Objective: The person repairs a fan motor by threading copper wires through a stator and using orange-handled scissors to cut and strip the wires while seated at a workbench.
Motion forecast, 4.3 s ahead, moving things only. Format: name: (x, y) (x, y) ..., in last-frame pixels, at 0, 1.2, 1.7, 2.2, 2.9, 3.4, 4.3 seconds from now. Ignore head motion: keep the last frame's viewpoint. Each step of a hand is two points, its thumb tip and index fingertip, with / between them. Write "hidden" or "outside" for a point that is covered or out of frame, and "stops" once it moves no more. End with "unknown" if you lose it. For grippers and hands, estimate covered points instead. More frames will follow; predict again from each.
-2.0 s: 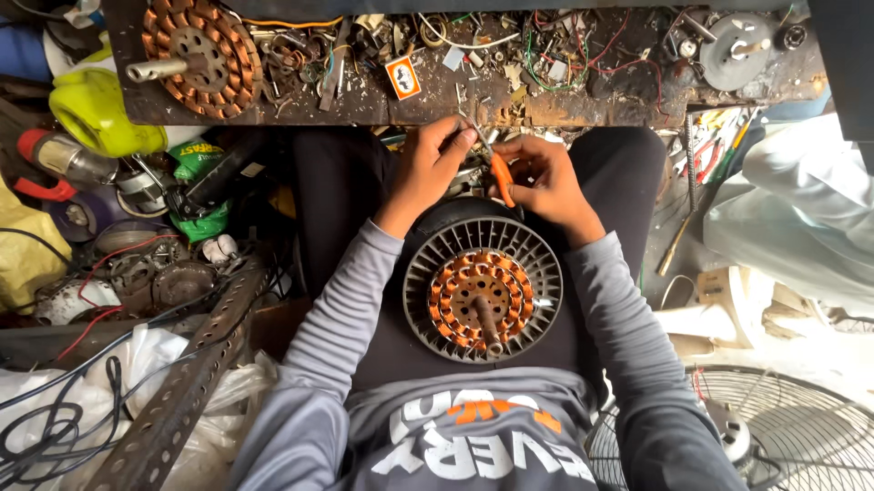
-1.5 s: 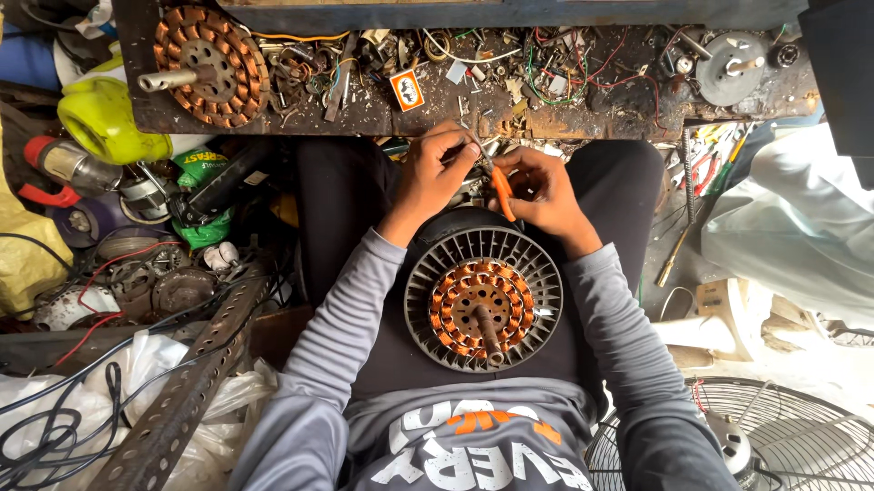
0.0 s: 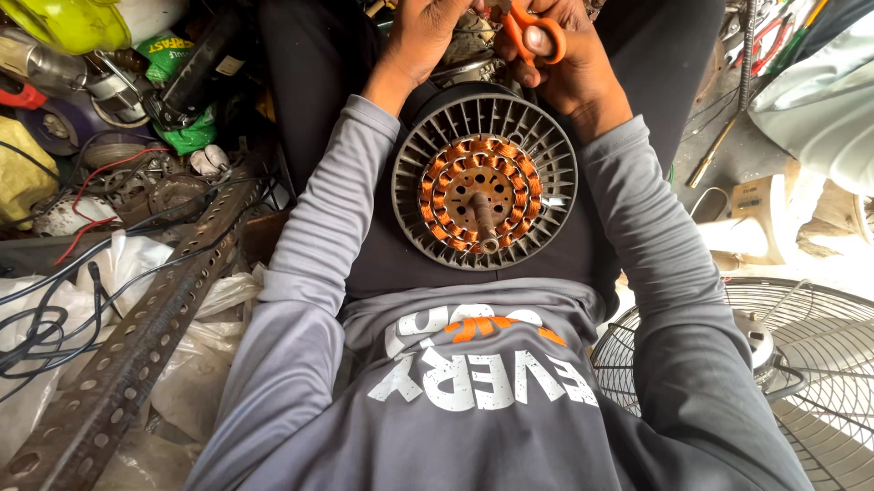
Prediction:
orange-handled scissors: (520, 25) (518, 30) (543, 7) (512, 47) (522, 26) (506, 40) (509, 39)
left hand: outside/(478, 4) outside/(471, 3) outside outside/(479, 13) outside/(474, 4) outside/(469, 14) outside
right hand: (530, 36)/(508, 20) (519, 55)/(515, 29) (541, 32)/(540, 10) (516, 75)/(512, 31) (515, 59)/(520, 9) (504, 71)/(506, 24) (507, 67)/(508, 28)

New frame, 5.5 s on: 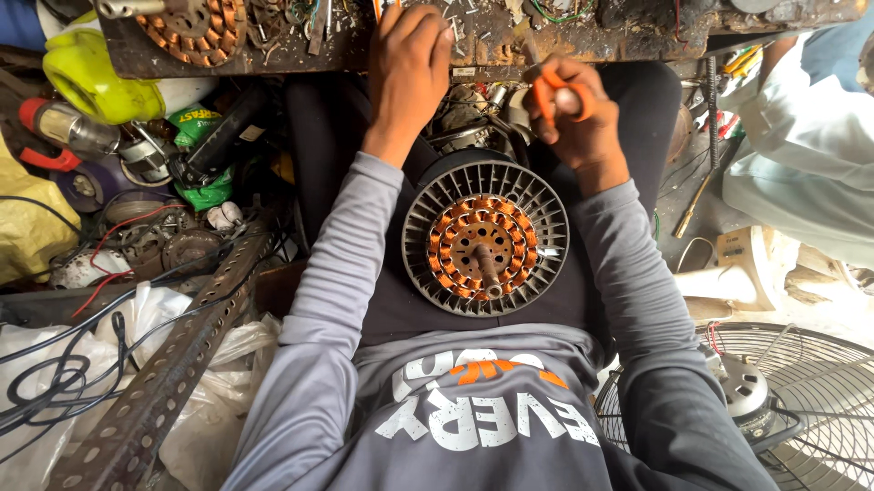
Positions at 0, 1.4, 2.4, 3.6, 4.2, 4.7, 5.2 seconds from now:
orange-handled scissors: (546, 79) (496, 110) (570, 53) hidden hidden hidden hidden
thin small stick: hidden (462, 55) hidden (468, 418) (550, 380) (541, 352) (521, 331)
left hand: (452, 31)/(445, 32) (469, 76)/(473, 86) (464, 72)/(472, 76) (472, 399)/(462, 391) (497, 323)/(491, 311) (472, 328)/(461, 311) (490, 308)/(483, 300)
right hand: (563, 94)/(544, 82) (494, 139)/(496, 94) (558, 65)/(574, 27) (475, 457)/(478, 443) (563, 379)/(570, 379) (561, 353)/(567, 347) (495, 314)/(507, 303)

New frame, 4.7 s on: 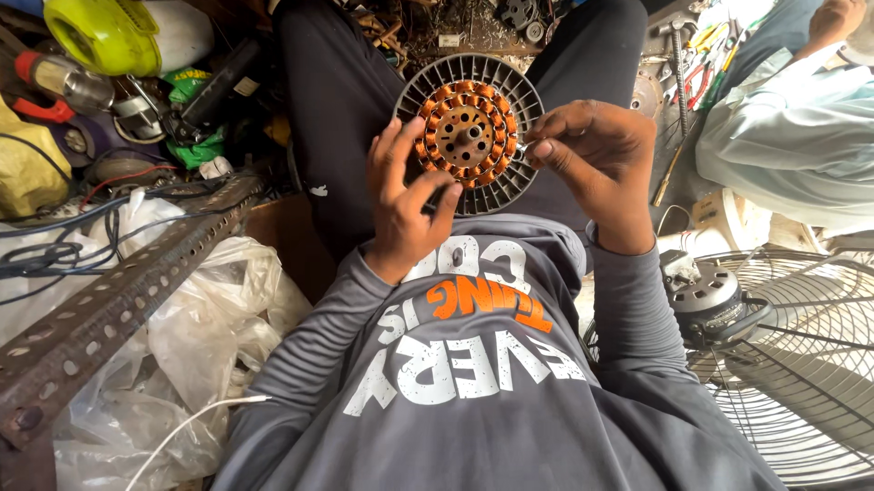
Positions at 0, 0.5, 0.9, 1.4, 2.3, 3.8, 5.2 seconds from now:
thin small stick: (522, 147) (504, 163) (493, 172) (481, 182) (477, 178) (467, 185) hidden
left hand: (460, 186)/(450, 177) (476, 184)/(469, 180) (476, 185)/(468, 179) (476, 181)/(469, 182) (474, 175)/(469, 180) (470, 192)/(456, 167) (467, 187)/(454, 158)
right hand: (538, 144)/(543, 138) (480, 86)/(490, 81) (495, 180)/(495, 170) (497, 177)/(502, 171) (489, 174)/(492, 170) (478, 184)/(474, 175) (469, 186)/(465, 181)

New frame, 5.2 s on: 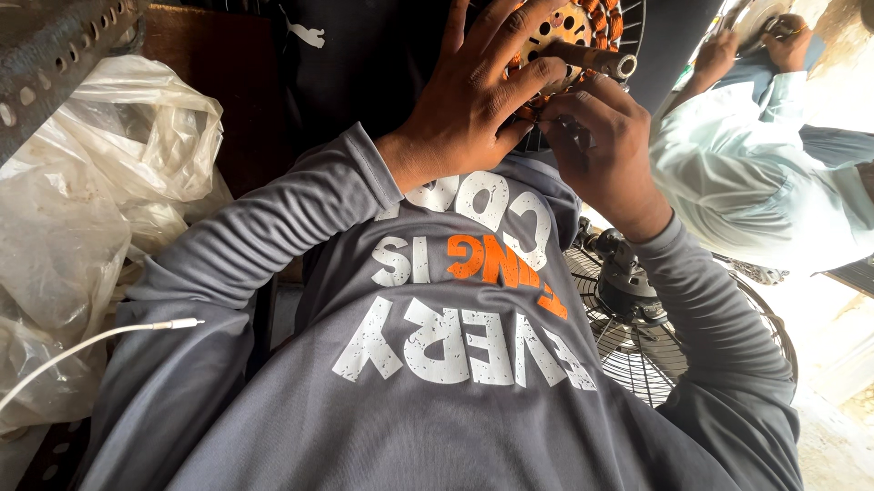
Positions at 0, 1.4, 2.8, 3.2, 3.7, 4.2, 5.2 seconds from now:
copper-wound fan stator with shaft: (556, 44) (559, 50) (555, 50) (553, 52) (563, 52) (574, 48) (590, 41)
left hand: (530, 118)/(552, 77) (525, 118)/(540, 99) (539, 126)/(531, 120) (535, 120)/(530, 117) (545, 121)/(542, 112) (541, 112)/(566, 82) (565, 125)/(584, 82)
right hand: (547, 123)/(551, 116) (555, 131)/(558, 114) (555, 125)/(561, 112) (563, 125)/(568, 115) (560, 136)/(567, 125) (547, 128)/(562, 116) unknown

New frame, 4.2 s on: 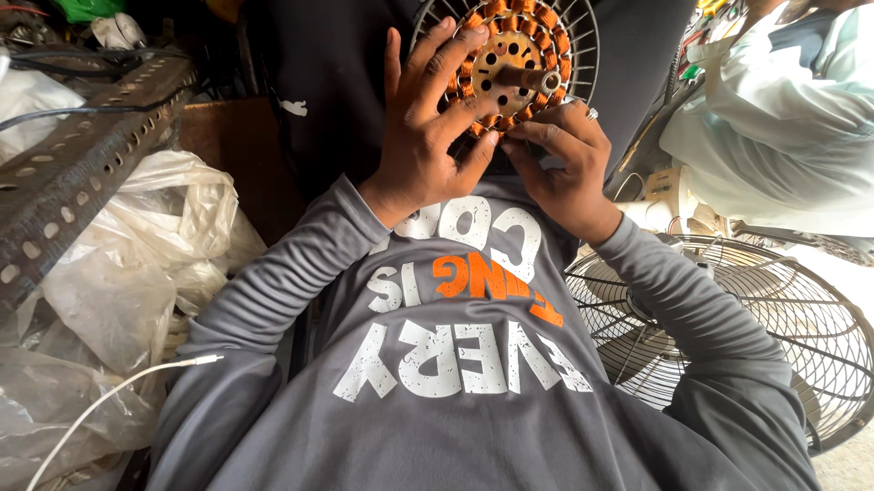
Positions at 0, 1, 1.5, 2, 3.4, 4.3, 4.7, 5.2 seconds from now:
copper-wound fan stator with shaft: (505, 68) (514, 60) (550, 68) (558, 72) (523, 72) (520, 65) stops
left hand: (493, 131)/(507, 99) (515, 138)/(520, 96) (568, 91)/(576, 70) (547, 157)/(536, 136) (559, 133)/(550, 123) (557, 134)/(549, 124) (551, 136)/(544, 124) (534, 137)/(527, 126)

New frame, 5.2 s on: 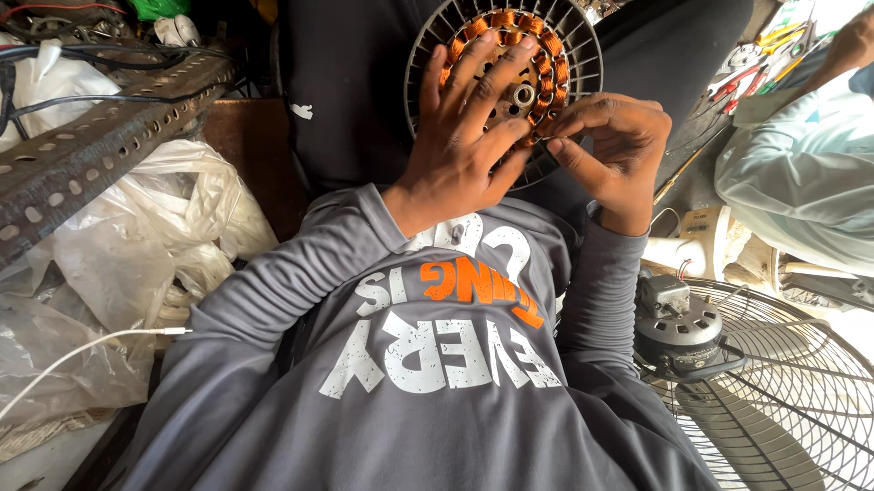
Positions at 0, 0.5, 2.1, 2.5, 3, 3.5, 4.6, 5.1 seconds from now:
copper-wound fan stator with shaft: (505, 76) (501, 77) (494, 91) (500, 83) (513, 67) (501, 67) (494, 68) (491, 69)
left hand: (521, 147)/(516, 136) (520, 150)/(517, 141) (518, 132)/(508, 131) (530, 125)/(520, 124) (529, 120)/(523, 114) (524, 115)/(519, 113) (521, 115)/(514, 119) (520, 116)/(510, 120)
right hand: (553, 142)/(560, 131) (532, 140)/(547, 128) unknown

